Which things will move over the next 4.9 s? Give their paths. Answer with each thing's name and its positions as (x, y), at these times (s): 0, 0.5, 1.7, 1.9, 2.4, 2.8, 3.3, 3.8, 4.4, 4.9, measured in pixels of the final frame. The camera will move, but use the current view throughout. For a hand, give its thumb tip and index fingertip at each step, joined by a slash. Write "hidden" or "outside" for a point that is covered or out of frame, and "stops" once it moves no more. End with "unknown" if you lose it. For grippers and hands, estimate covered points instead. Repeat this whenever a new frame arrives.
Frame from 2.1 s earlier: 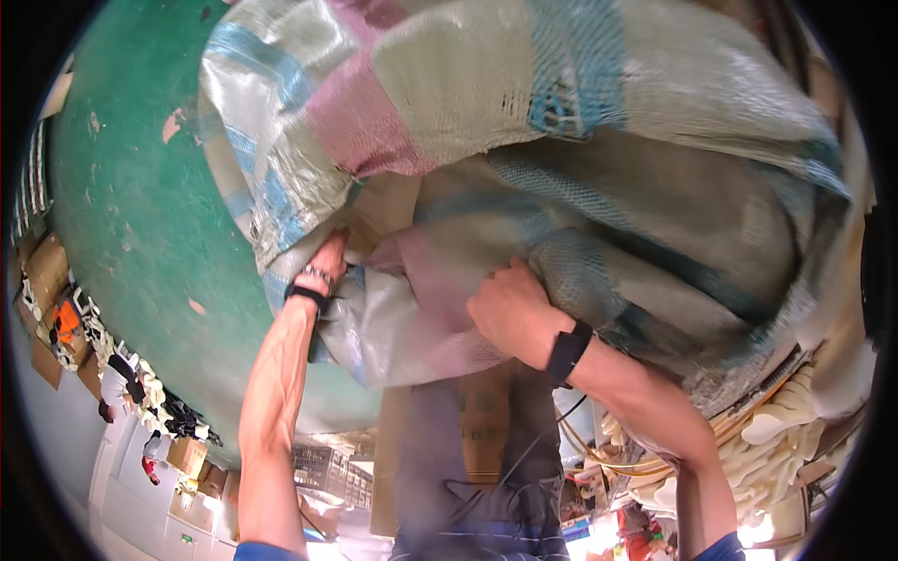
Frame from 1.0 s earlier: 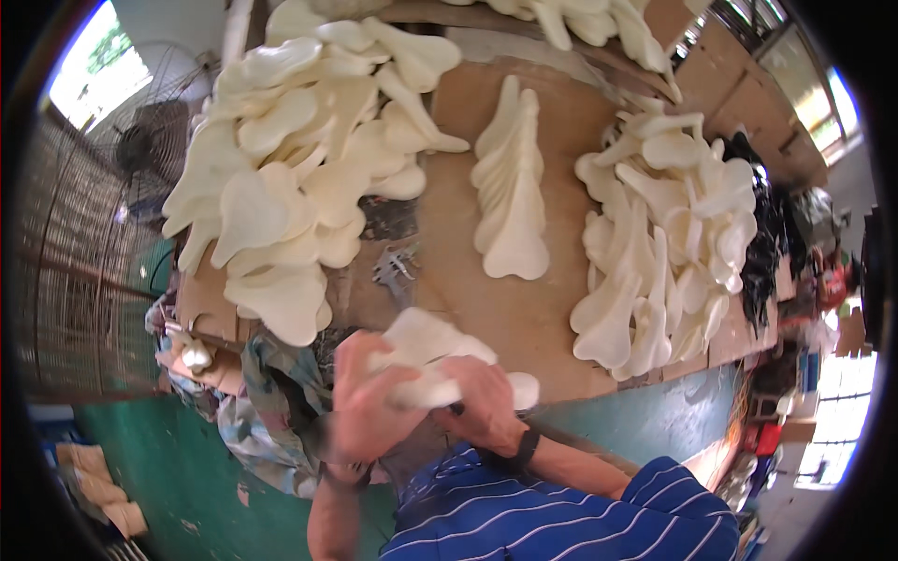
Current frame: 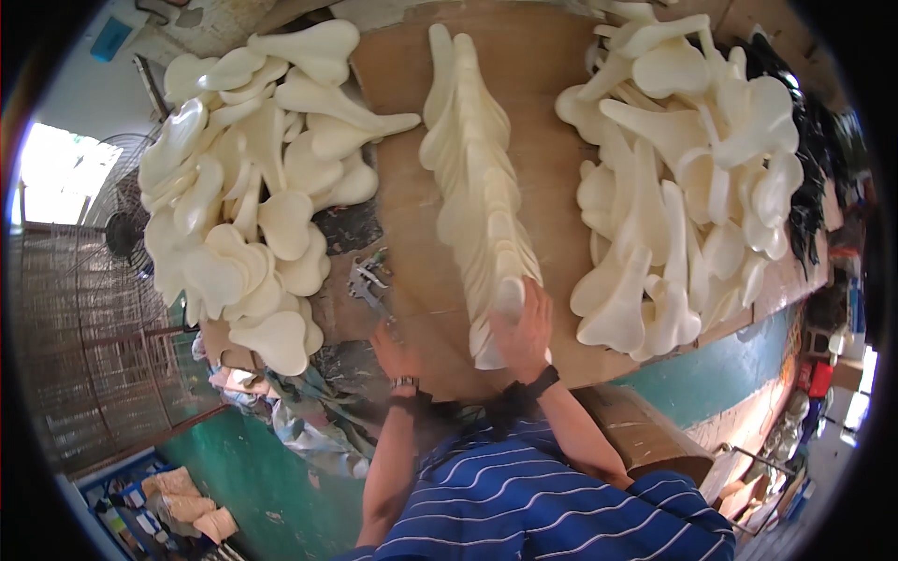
nested stack of cream foam saddle pads: (498, 266) (500, 298) stops
metal spray gun with green ring: (368, 280) (368, 280) (566, 489) (589, 513) (588, 536) (598, 536) (590, 535) stops
cream foam saddle pad: hidden (510, 341) (510, 341) (510, 341) (512, 343) (511, 329) (497, 321) (501, 321) (420, 327) (359, 325)
left hand: (414, 333)/(385, 319) (392, 324)/(391, 318) (496, 460)/(507, 441) (500, 384)/(509, 368) (476, 366)/(478, 353) (476, 346)/(466, 336) (467, 342)/(453, 324) (474, 348)/(462, 323) (406, 357)/(390, 336) (343, 356)/(329, 336)
right hand: (495, 312)/(527, 279) (542, 335)/(565, 304) (536, 553)/(553, 545) outside/(588, 548) outside/(594, 559) outside outside/(592, 555) outside/(586, 553) outside/(596, 544) (570, 560)/(585, 538)

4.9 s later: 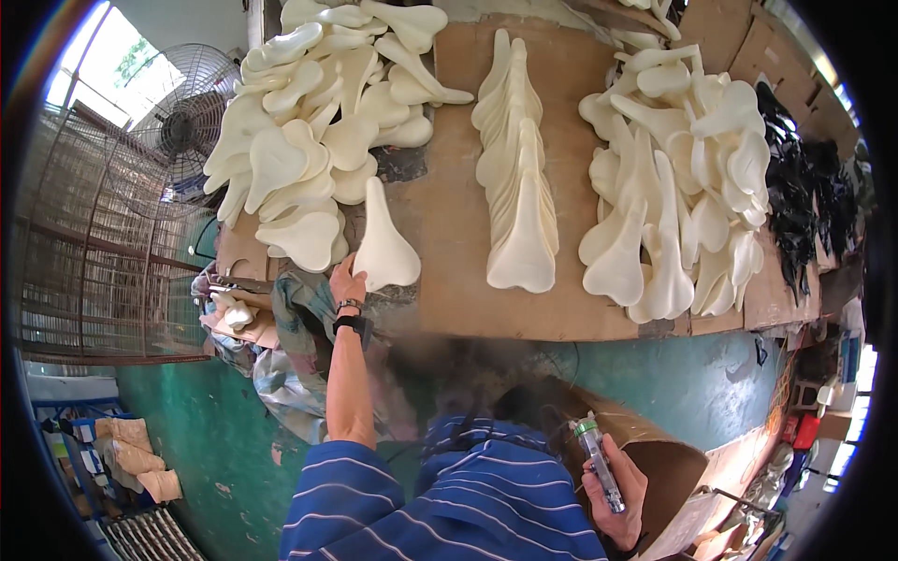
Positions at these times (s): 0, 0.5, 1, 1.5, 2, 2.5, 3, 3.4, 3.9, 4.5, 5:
metal spray gun with green ring: (599, 463) (599, 466) (631, 473) (608, 451) (588, 454) (589, 470) (621, 470) (607, 469) (629, 462) (629, 443) (608, 428)
cream foam saddle pad: (384, 248) (364, 242) stops
cream foam saddle pad: (522, 255) (522, 255) (526, 253) (421, 255) (302, 235) stops
small bunch of cream foam saddle pads: hidden hidden hidden (473, 264) (473, 264) (529, 235) (528, 236) (513, 248) (511, 247) (532, 242) (484, 228)
left hand: (361, 276)/(353, 254) (441, 280)/(441, 259) (493, 271)/(489, 256) (389, 275)/(379, 260) (426, 259)/(430, 231) (490, 245)/(492, 228) (489, 246)/(489, 225) (474, 264)/(472, 245) (470, 263)/(468, 244) (497, 256)/(497, 241) (461, 259)/(456, 248)
right hand: (588, 475)/(606, 436) (589, 483)/(606, 439) (614, 483)/(644, 446) (597, 464)/(616, 427) (576, 469)/(592, 428) (577, 487)/(598, 442) (603, 475)/(637, 437) (590, 480)/(615, 439) (609, 471)/(642, 431) (614, 450)/(645, 409) (598, 434)/(616, 395)

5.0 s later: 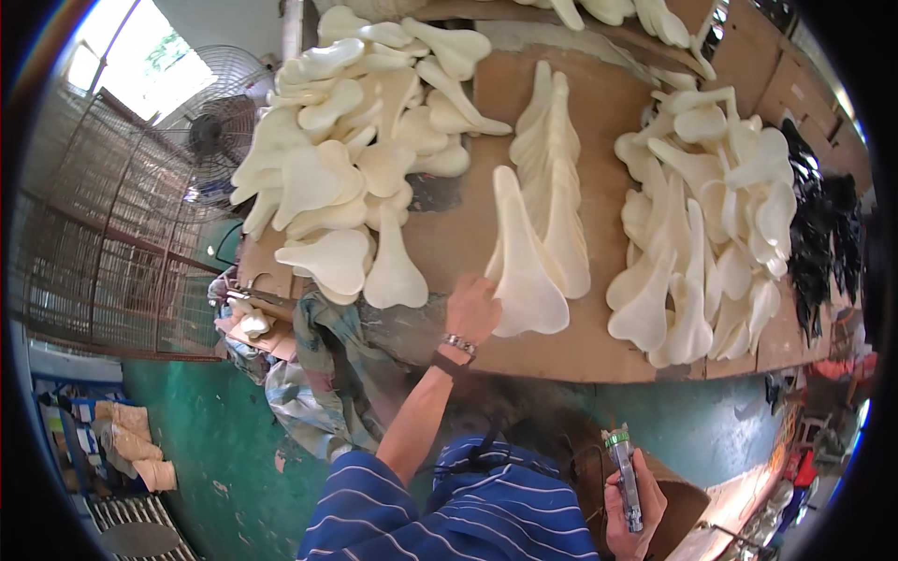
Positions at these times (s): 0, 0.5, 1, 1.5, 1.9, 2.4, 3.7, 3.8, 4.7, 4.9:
metal spray gun with green ring: (626, 480) (591, 446) (598, 450) (663, 462) (680, 451) (657, 434) (685, 382) (686, 384) (682, 395) (669, 401)
small bunch of cream foam saddle pads: (525, 278) (348, 233) (583, 241) (717, 258) (706, 254) stops
small bunch of cream foam saddle pads: hidden hidden hidden hidden (569, 264) (556, 260) (591, 270) (566, 278) (554, 264) (576, 261)
left hand: (495, 300)/(490, 288) (336, 271)/(326, 274) (526, 261)/(523, 241) (696, 284)/(688, 256) (584, 271)/(581, 252) (525, 272)/(521, 259) (563, 288)/(561, 276) (539, 292)/(534, 286) (530, 274)/(525, 255) (550, 268)/(547, 253)
right hand: (616, 485)/(637, 450) (581, 459)/(599, 420) (579, 473)/(621, 423) (638, 480)/(686, 440) (665, 471)/(699, 423) (649, 458)/(668, 405) (668, 396)/(683, 355) (667, 396)/(678, 356) (662, 408)/(689, 358) (652, 420)/(677, 369)

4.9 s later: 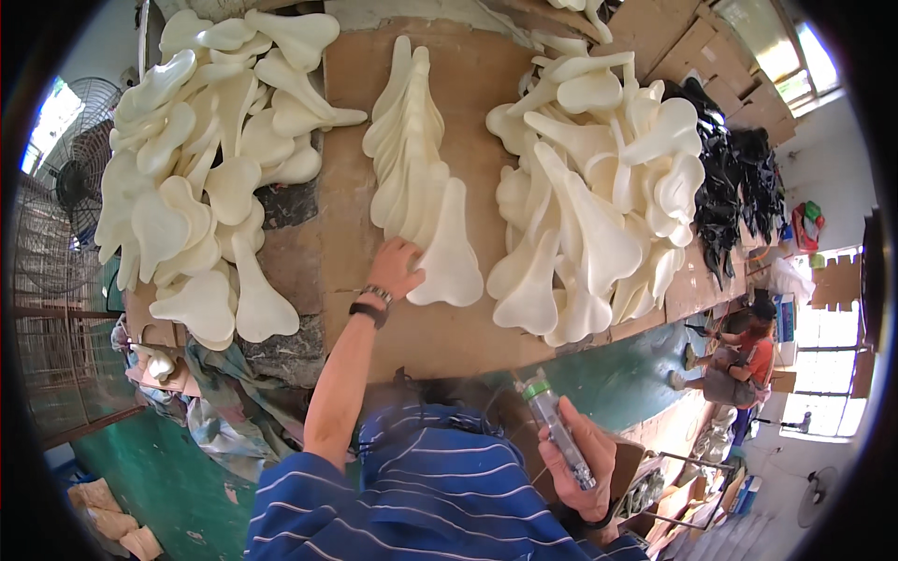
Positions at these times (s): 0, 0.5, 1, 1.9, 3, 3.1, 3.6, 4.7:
metal spray gun with green ring: (558, 431) (549, 414) (537, 403) (545, 365) (566, 358) (566, 355) stops
small bunch of cream foam saddle pads: (448, 259) (344, 288) (443, 240) (444, 244) (632, 51) (638, 57) (653, 71) (664, 76)
left hand: (420, 271)/(416, 254) (327, 314)/(318, 301) (416, 249)/(420, 234) (406, 279)/(402, 254) (610, 43)/(595, 42) (614, 45)/(598, 43) (631, 57)/(619, 41) (370, 291)/(361, 292)
right hand: (543, 447)/(563, 401) (535, 429)/(553, 383) (523, 417)/(544, 373) (533, 386)/(558, 340) (556, 374)/(578, 345) (554, 371)/(578, 338) (551, 371)/(574, 335) (549, 368)/(581, 312)

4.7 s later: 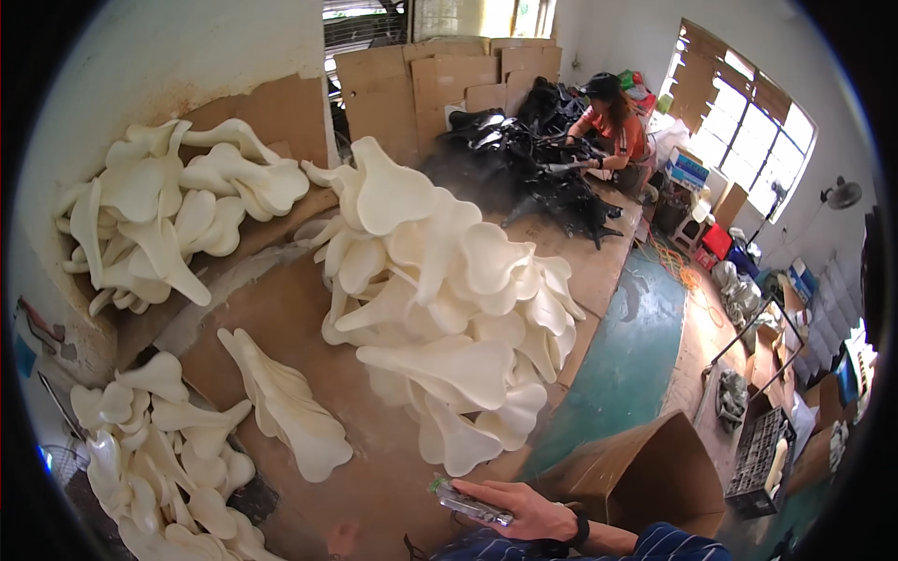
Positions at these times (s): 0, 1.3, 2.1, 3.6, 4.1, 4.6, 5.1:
metal spray gun with green ring: (471, 503) (469, 529) (456, 525) (452, 522) (455, 522) (445, 528) (447, 528)
cream foam saddle pad: (314, 439) (287, 456) (275, 500) (264, 527) (253, 518) stops
cream foam saddle pad: hidden hidden (295, 422) (295, 422) (295, 422) (226, 478) (208, 502)
left hand: (356, 522)/(352, 525) (311, 467)/(298, 461) (305, 529)/(292, 520) (287, 549)/(268, 545) (305, 450)/(284, 437) (231, 516)/(214, 510) (221, 518)/(197, 513)
right hand: (474, 520)/(455, 479) (469, 541)/(448, 507) (467, 537)/(434, 506) (452, 532)/(435, 501) (452, 534)/(439, 501) (474, 549)/(425, 505) (459, 540)/(428, 506)

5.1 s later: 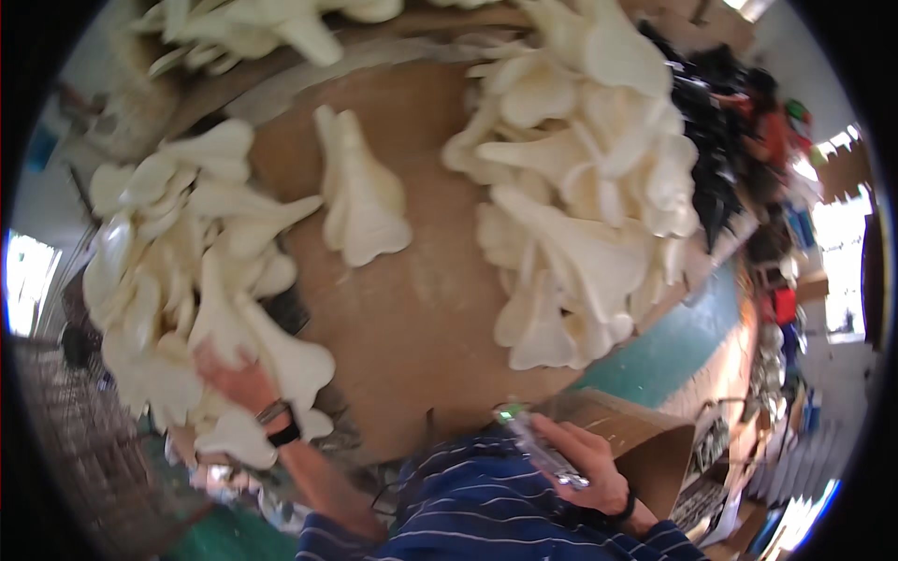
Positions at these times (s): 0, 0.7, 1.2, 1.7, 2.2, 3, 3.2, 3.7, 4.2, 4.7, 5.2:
metal spray gun with green ring: (542, 449) (571, 444) (561, 451) (532, 439) (573, 437) (571, 432) (578, 422) (543, 414) (543, 421) (586, 420) (547, 414)
cream foam saddle pad: (373, 222) (363, 216) (362, 223) (327, 294) (328, 290) (369, 234) (368, 242) (151, 386) (207, 432) (207, 446) (210, 441)
left hand: (234, 345)/(206, 336) (348, 251)/(338, 240) (344, 251)/(338, 243) (304, 319)/(299, 313) (312, 323)/(305, 316) (346, 253)/(338, 239) (344, 265)/(335, 252) (189, 418)/(177, 413) (214, 437)/(185, 448) (252, 397)/(232, 395) (240, 426)/(217, 435)
right hand: (540, 464)/(539, 417) (549, 454)/(564, 406) (551, 468)/(555, 424) (530, 457)/(525, 412) (551, 447)/(568, 398) (548, 443)/(567, 391) (553, 438)/(573, 385) (534, 428)/(540, 382) (536, 434)/(537, 389) (568, 432)/(587, 386) (537, 429)/(542, 381)

